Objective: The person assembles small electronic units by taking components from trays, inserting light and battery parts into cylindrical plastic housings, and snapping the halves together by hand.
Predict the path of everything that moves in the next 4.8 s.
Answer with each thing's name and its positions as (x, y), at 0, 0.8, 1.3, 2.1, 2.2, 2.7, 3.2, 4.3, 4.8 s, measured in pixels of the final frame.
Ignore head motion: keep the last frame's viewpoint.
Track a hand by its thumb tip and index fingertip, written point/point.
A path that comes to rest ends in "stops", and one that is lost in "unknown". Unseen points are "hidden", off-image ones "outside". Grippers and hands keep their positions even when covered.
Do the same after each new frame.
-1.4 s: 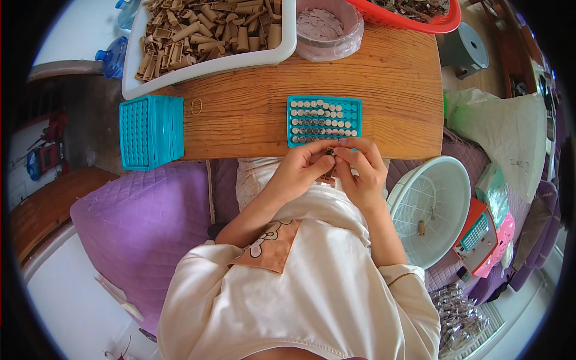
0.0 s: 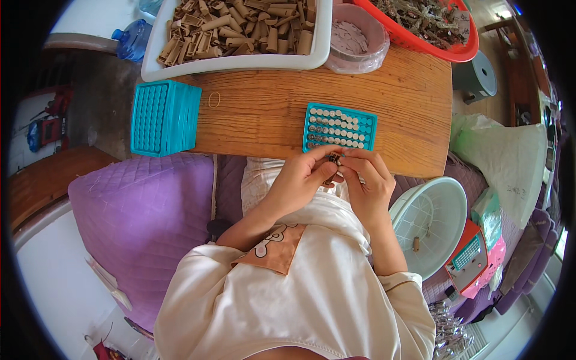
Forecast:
brown plastic housing half: (331, 168) (315, 173) (325, 164) (313, 121) (317, 124) (320, 125) (327, 132) (297, 117) (310, 122)
brown plastic housing half: hidden hidden hidden (357, 101) (354, 110) (342, 124) (329, 140) (301, 114) (314, 121)
left hand: (337, 163)/(343, 150) (315, 182)/(330, 172) (321, 175)/(335, 154) (308, 125)/(308, 95) (312, 129)/(311, 98) (325, 143)/(322, 107) (339, 147)/(336, 118) (282, 113)/(301, 96) (291, 110)/(317, 101)
right hand: (346, 164)/(348, 160) (273, 5)/outside (289, 15)/(274, 8) (361, 104)/(360, 94) (364, 117)/(358, 104) (335, 139)/(342, 126) (325, 150)/(332, 130) (345, 27)/(339, 26) (365, 26)/(363, 27)

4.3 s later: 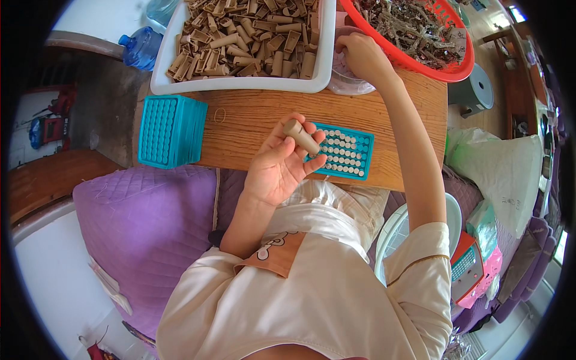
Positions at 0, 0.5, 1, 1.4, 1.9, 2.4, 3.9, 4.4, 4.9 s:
brown plastic housing half: (300, 139) (313, 145) (317, 149) (316, 146) (319, 150) (322, 156) (332, 162) (338, 162) (341, 167)
brown plastic housing half: (304, 136) (316, 144) (320, 148) (319, 146) (323, 150) (326, 155) (336, 162) (342, 162) (345, 168)
small white pull tab: hidden (357, 61) (362, 59) (369, 67) (378, 76) (353, 112) (340, 149) (347, 147) (340, 161)
left hand: (287, 135)/(304, 118) (295, 131)/(319, 123) (300, 134)/(323, 128) (296, 131)/(325, 126) unknown
right hand: (347, 49)/(341, 47) (367, 49)/(364, 49) (369, 57)/(367, 54) (377, 71)/(377, 67) (383, 80)/(378, 70) (356, 116)/(347, 106) (345, 149)/(348, 150) (353, 149)/(353, 145) (349, 154)/(349, 149)

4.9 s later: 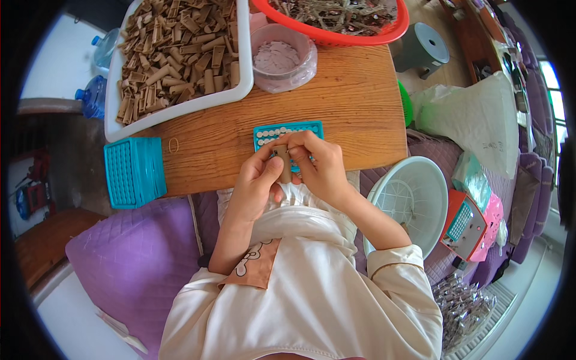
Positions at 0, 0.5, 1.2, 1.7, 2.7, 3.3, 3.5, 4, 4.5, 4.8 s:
brown plastic housing half: (281, 163) (282, 157) (293, 178) (336, 208) (386, 244) hidden hidden hidden hidden hidden
brown plastic housing half: (285, 163) (287, 157) (297, 178) (338, 208) (386, 244) hidden hidden hidden hidden hidden
small white pull tab: (283, 157) (281, 171) hidden hidden hidden hidden hidden hidden hidden hidden
brown plastic housing half: hidden hidden hidden hidden hidden (156, 34) (192, 76) (240, 153) (259, 165) (259, 162)
LED wire light module: hidden hidden hidden hidden hidden hidden (351, 0) outside (280, 145) (283, 148)
left hand: (279, 155)/(290, 141) (285, 169)/(275, 164) (316, 195)/(309, 163) (304, 224)/(306, 179) (169, 23)/(172, 17) (173, 27)/(169, 32) (199, 82)/(189, 65) (244, 144)/(242, 115) (284, 156)/(283, 141) (286, 156)/(282, 139)
right hand: (292, 147)/(290, 142) (299, 140)/(283, 155) (288, 182)/(281, 189) (396, 196)/(396, 179) (394, 128)/(392, 113) (353, 0)/outside outside outside (296, 150)/(288, 139) (294, 154)/(290, 141)

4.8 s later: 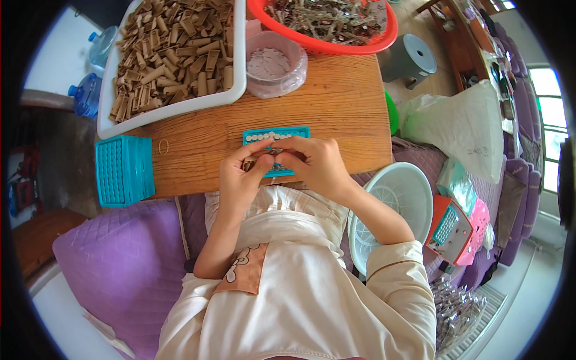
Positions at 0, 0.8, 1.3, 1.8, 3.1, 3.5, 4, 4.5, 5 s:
brown plastic housing half: (249, 164) (252, 168) (269, 154) (269, 155) (271, 154) (238, 149) (255, 158) (260, 161) (264, 164)
LED wire light module: (273, 151) (273, 152) (281, 152) (271, 160) (273, 158) (243, 176) (251, 187) hidden hidden
silver button battery: hidden hidden hidden hidden hidden hidden (284, 134) (261, 156) (263, 160)
left hand: (275, 159)/(272, 142) (246, 152)/(260, 150) (264, 159)/(265, 134) (274, 169)/(269, 137) (272, 162)/(269, 141) (237, 147)/(236, 130) (255, 156)/(256, 139) (260, 157)/(267, 146) (263, 162)/(272, 148)
right hand: (283, 157)/(279, 145) (285, 153)/(285, 141) (290, 155)/(294, 150) (283, 165)/(283, 160) (274, 163)/(271, 142) (304, 134)/(304, 122) (289, 138)/(287, 127) (293, 141)/(290, 130) (286, 148)/(288, 139)

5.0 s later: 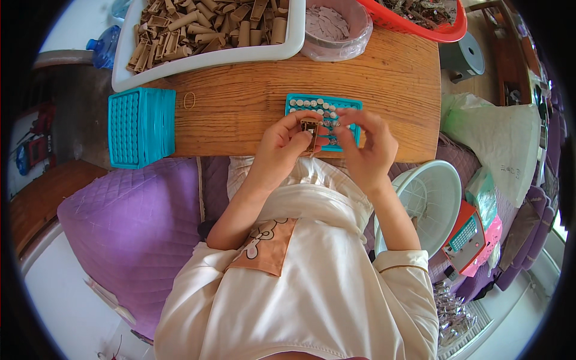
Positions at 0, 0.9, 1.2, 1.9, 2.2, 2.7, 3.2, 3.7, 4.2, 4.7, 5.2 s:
brown plastic housing half: (309, 136) (311, 136) (321, 138) (317, 146) (313, 146) (310, 152) (311, 153) (268, 131) (264, 113) (296, 114) (312, 117)
LED wire light module: hidden hidden hidden hidden hidden hidden hidden hidden (264, 149) (304, 124) hidden
brown plastic housing half: hidden hidden hidden hidden hidden hidden hidden hidden (276, 33) (320, 115) (323, 119)
silver button battery: (309, 131) hidden hidden hidden hidden hidden hidden hidden (266, 111) hidden hidden
silver button battery: (335, 123) (312, 127) (323, 132) hidden hidden hidden hidden hidden (263, 106) hidden hidden
silver button battery: hidden hidden (328, 130) (319, 138) hidden hidden hidden hidden (261, 103) hidden hidden
left hand: (309, 134)/(320, 119) (314, 128)/(323, 119) (322, 135)/(330, 120) (323, 147)/(328, 129) (316, 137)/(326, 124) (315, 141)/(326, 130) (319, 142)/(328, 137) (266, 124)/(276, 112) (254, 108)/(261, 85) (301, 128)/(299, 90) (324, 136)/(317, 96)
right hand: (339, 124)/(344, 114) (354, 122)/(350, 110) (338, 131)/(339, 121) (332, 136)/(329, 131) (326, 135)/(324, 131) (329, 142)/(323, 136) (329, 150)/(320, 143) (257, 15)/(264, 13) (276, 38)/(273, 22) (327, 130)/(324, 108) (315, 136)/(324, 119)

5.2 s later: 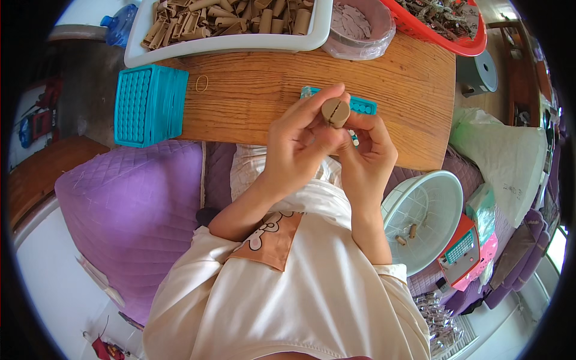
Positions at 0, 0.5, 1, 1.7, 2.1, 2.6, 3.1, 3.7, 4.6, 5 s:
brown plastic housing half: (330, 111) (300, 106) (294, 103) (292, 107) (306, 120) (313, 126) (329, 124) (356, 143) (432, 225) (432, 225)
brown plastic housing half: (341, 114) (302, 114) (299, 103) (297, 105) (311, 120) (318, 126) (334, 124) (360, 146) (432, 225) (432, 225)
small white pull tab: hidden hidden hidden (339, 17) (321, 96) (324, 106) hidden hidden hidden hidden
left hand: (341, 131)/(338, 91) (312, 125)/(310, 94) (283, 99)/(305, 83) (285, 100)/(298, 86) (290, 103)/(316, 102) (300, 102)/(324, 110) (316, 105)/(332, 105) (340, 124)/(355, 114) outside outside
right hand: (330, 130)/(340, 114) (304, 124)/(303, 101) (337, 16)/(336, 12) (343, 11)/(340, 4) (341, 82)/(345, 69) (336, 104)/(342, 96) (340, 106)/(345, 100) (363, 140)/(363, 127) (485, 136)/(492, 131) (462, 34)/(457, 21)

